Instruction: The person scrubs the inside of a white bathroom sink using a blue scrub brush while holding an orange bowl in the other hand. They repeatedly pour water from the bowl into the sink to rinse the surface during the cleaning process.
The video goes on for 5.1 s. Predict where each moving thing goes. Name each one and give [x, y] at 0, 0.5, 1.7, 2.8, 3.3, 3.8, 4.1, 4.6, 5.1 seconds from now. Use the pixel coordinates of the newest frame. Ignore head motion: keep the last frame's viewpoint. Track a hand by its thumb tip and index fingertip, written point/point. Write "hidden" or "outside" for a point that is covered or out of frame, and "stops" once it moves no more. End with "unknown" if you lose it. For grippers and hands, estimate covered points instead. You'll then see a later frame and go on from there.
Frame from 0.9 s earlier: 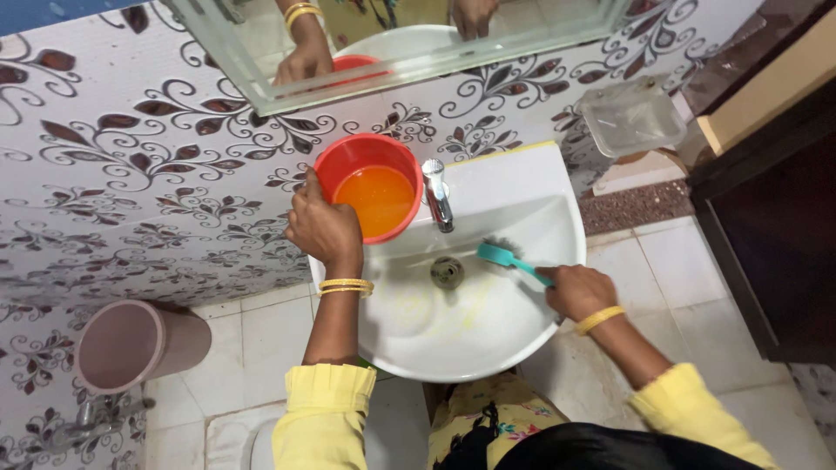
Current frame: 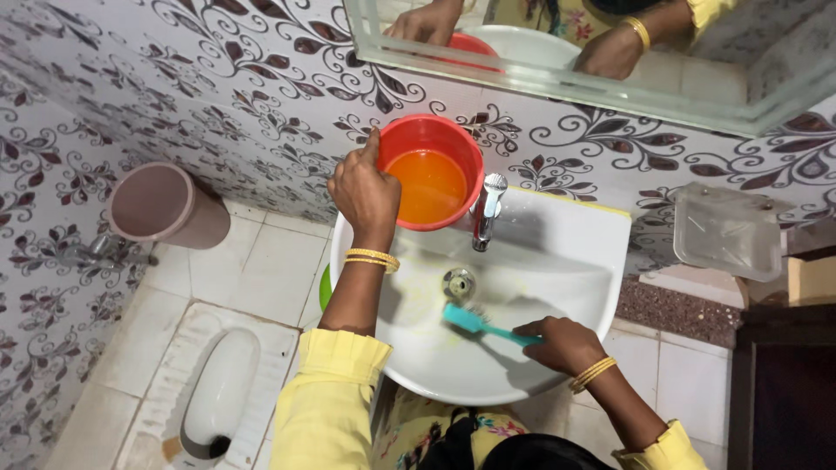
turquoise scrub brush: [487, 329] [458, 327] [431, 266] [417, 287] [412, 284] [436, 297] [451, 317] [463, 293] [506, 294]
right hand: [529, 348]/[515, 329] [494, 355]/[495, 338] [460, 296]/[453, 278] [437, 327]/[437, 303] [435, 329]/[437, 303] [469, 340]/[456, 311] [495, 367]/[471, 322] [455, 327]/[463, 316] [463, 325]/[464, 324]

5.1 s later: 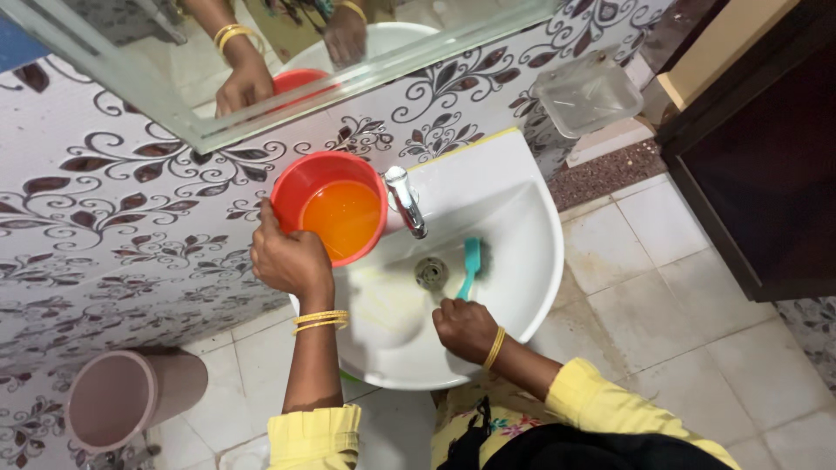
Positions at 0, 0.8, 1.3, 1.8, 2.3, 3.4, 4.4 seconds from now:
red-orange plastic bowl: [329, 209] [327, 220] [324, 226] [322, 227] [325, 225] [329, 217] [335, 223]
turquoise scrub brush: [469, 275] [508, 274] [491, 268] [472, 313] [417, 364] [439, 319] [456, 323]
left hand: [291, 237]/[265, 204] [285, 248]/[258, 212] [282, 255]/[254, 219] [281, 251]/[254, 219] [283, 253]/[255, 218] [292, 241]/[259, 209] [293, 245]/[268, 213]
right hand: [451, 324]/[451, 323] [534, 305]/[527, 299] [527, 292]/[513, 290] [484, 340]/[487, 332] [443, 364]/[440, 360] [451, 329]/[448, 324] [469, 344]/[464, 338]

